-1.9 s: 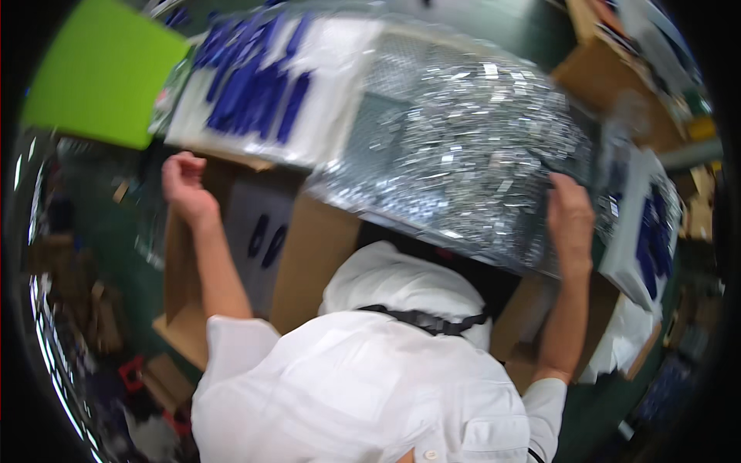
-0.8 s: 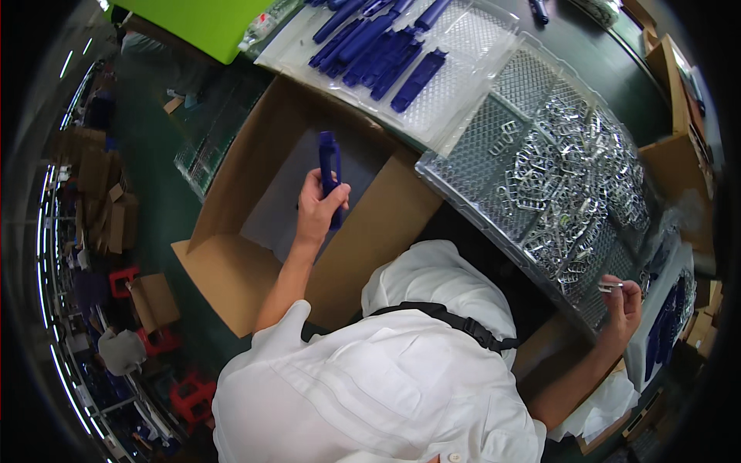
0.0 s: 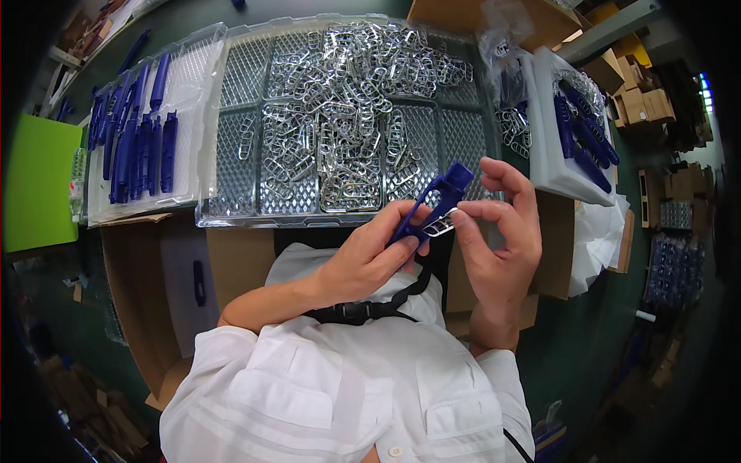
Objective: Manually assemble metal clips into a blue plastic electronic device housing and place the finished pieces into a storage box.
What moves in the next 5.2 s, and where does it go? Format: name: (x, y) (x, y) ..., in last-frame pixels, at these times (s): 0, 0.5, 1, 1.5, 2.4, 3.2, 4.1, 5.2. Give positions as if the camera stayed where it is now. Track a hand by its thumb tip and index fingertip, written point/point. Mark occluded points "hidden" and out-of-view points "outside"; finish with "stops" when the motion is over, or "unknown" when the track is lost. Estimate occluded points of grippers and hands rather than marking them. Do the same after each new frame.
blue plastic housing: (426, 212) (421, 212) (412, 211) (407, 212) (409, 216) (401, 215) (413, 222) outside
silver metal clip: (439, 226) (418, 219) (408, 216) (409, 211) (408, 218) (403, 217) (420, 226) outside
left hand: (412, 239)/(426, 215) (402, 245)/(419, 215) (406, 228)/(407, 226) (400, 222)/(393, 238) (398, 220)/(403, 226) (393, 224)/(393, 222) (388, 247)/(390, 200) outside
right hand: (457, 214)/(466, 204) (435, 207)/(442, 203) (430, 201)/(451, 178) (416, 204)/(439, 179) (420, 205)/(421, 174) (409, 205)/(416, 185) (440, 211)/(446, 189) (457, 206)/(459, 190)

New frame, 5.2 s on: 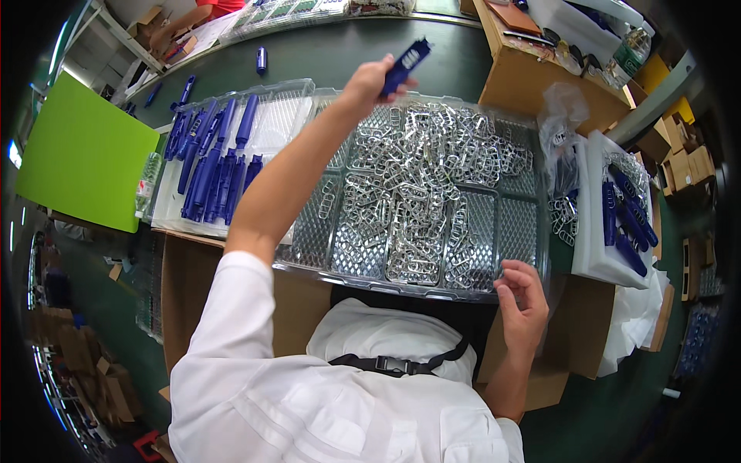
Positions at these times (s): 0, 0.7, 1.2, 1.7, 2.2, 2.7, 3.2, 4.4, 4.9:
blue plastic housing: (250, 309) (250, 309) (251, 306) (239, 307) (282, 280) (431, 302) (431, 252) (459, 295) (457, 295)
silver metal clip: hidden hidden hidden (477, 239) (489, 249) (443, 325) (438, 315) (452, 295) (448, 298)
left hand: (390, 56)/(401, 71) (158, 250)/(166, 248) (247, 318)/(241, 314) (242, 312)/(239, 312) (257, 293)/(282, 278) (406, 282)/(418, 281) (417, 260)/(439, 243) (433, 307)/(455, 298) (435, 305)/(453, 297)
right hand: (502, 286)/(506, 273) (480, 246)/(478, 230) (482, 221)/(481, 206) (481, 239)/(479, 234) (497, 260)/(494, 243) (457, 324)/(453, 314) (454, 312)/(451, 304) (469, 285)/(474, 282) (465, 287)/(470, 285)

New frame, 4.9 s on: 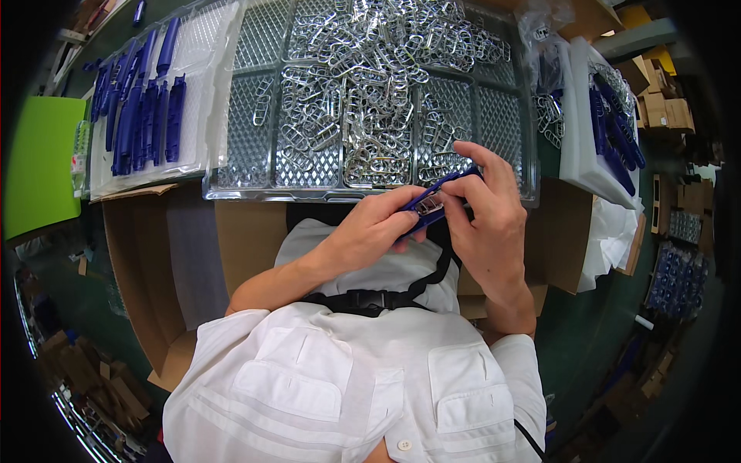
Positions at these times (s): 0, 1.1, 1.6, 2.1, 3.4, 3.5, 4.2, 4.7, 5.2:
blue plastic housing: (433, 203) (442, 205) (445, 214) (441, 208) (443, 209) (440, 203) outside hidden hidden
silver metal clip: (430, 205) hidden (465, 219) (466, 209) (466, 205) (463, 198) hidden hidden hidden
left hand: (412, 216)/(433, 204) (424, 228)/(431, 195) (425, 238)/(440, 191) (425, 233)/(438, 184) (430, 237)/(431, 195) (427, 233)/(429, 189) outside (120, 185)/(124, 174) (247, 287)/(243, 281)
right hand: (450, 191)/(456, 187) (466, 198)/(492, 177) (479, 205)/(504, 182) (482, 195)/(500, 176) (482, 192)/(500, 171) (482, 188)/(500, 160) (493, 197)/(503, 182) (432, 87)/(427, 66) (420, 108)/(407, 95)

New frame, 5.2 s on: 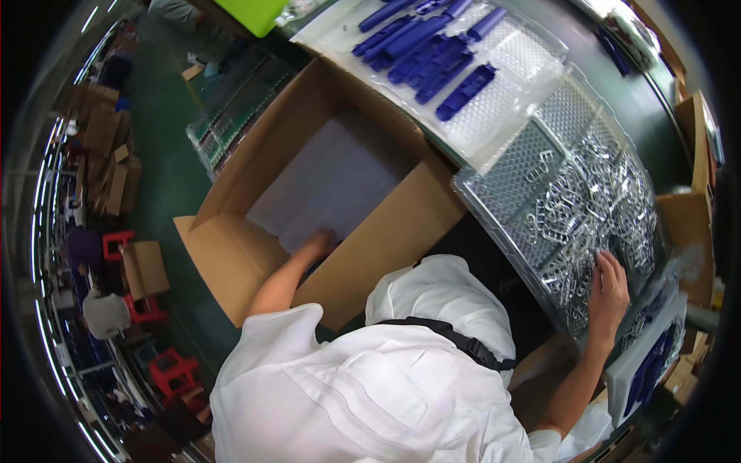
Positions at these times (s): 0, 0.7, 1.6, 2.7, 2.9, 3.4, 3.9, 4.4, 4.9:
blue plastic housing: hidden (318, 232) (431, 265) (520, 315) (517, 315) (517, 314) (514, 306) (509, 311) (520, 300)
silver metal clip: hidden hidden (596, 296) (571, 337) (567, 336) (560, 332) (558, 328) (570, 333) (582, 330)
left hand: (334, 235)/(333, 227) (322, 220)/(317, 208) (498, 248)/(519, 241) (541, 333)/(567, 327) (540, 335)/(563, 329) (549, 335)/(560, 329) (555, 326)/(547, 331) (566, 330)/(564, 334) (559, 336)/(594, 312)
right hand: (600, 268)/(603, 255) (617, 272)/(623, 257) (603, 302)/(607, 291) (581, 343)/(590, 339) (578, 339)/(586, 338) (573, 333)/(594, 325) (567, 328)/(584, 328) (583, 332)/(593, 320) (583, 343)/(597, 332)

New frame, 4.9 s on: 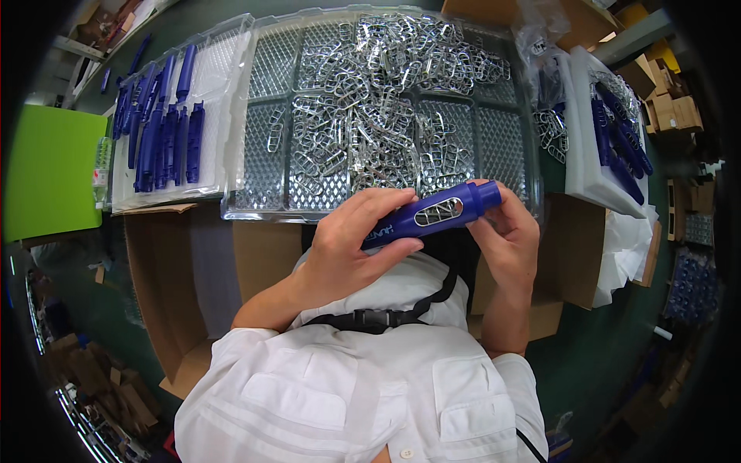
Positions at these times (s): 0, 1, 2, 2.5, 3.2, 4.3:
blue plastic housing: (428, 216) outside stops
white foam sheet: (215, 272) hidden (238, 271) (231, 269) (269, 218) (561, 346)
left hand: (412, 243)/(413, 190) outside (273, 283)/(251, 268) (242, 278)/(238, 270) (262, 370)/(246, 363) (379, 254)/(371, 262)
right hand: (469, 215)/(471, 191) (500, 235)/(499, 223) (449, 202)/(442, 194) (399, 189)/(389, 174) (357, 259)/(349, 227) (551, 370)/(554, 378)

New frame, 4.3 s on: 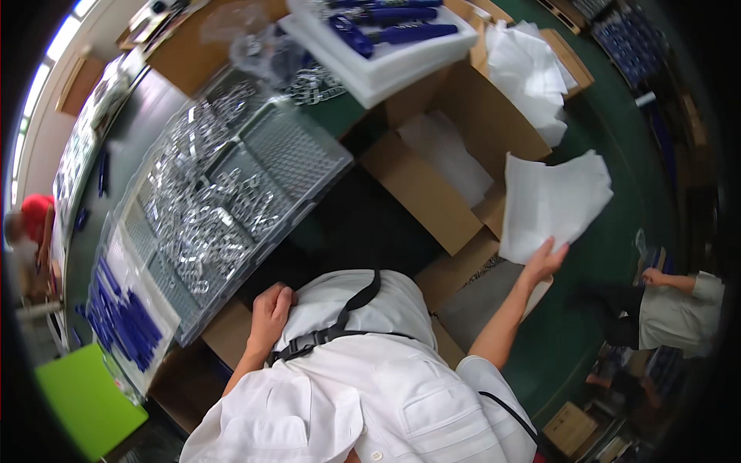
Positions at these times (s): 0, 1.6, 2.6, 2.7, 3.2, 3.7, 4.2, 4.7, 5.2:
blue plastic housing: hidden hidden hidden hidden (238, 362) (178, 398) (248, 233) stops
silver metal clip: hidden hidden (276, 139) (281, 138) (295, 139) (289, 168) (235, 205) (240, 234) (243, 240)
left hand: (287, 291)/(289, 300) (270, 381)/(267, 383) (247, 350)/(242, 350) (248, 350)/(243, 350) (244, 359)/(242, 361) (185, 410)/(182, 385) (240, 251)/(261, 219) (266, 258)/(270, 228) (258, 252)/(264, 232)
right hand: (551, 234)/(564, 236) (234, 164)/(234, 156) (277, 128)/(270, 118) (280, 128)/(274, 119) (302, 130)/(297, 123) (290, 151)/(285, 144) (243, 206)/(229, 194) (243, 214)/(240, 210) (246, 219)/(241, 214)

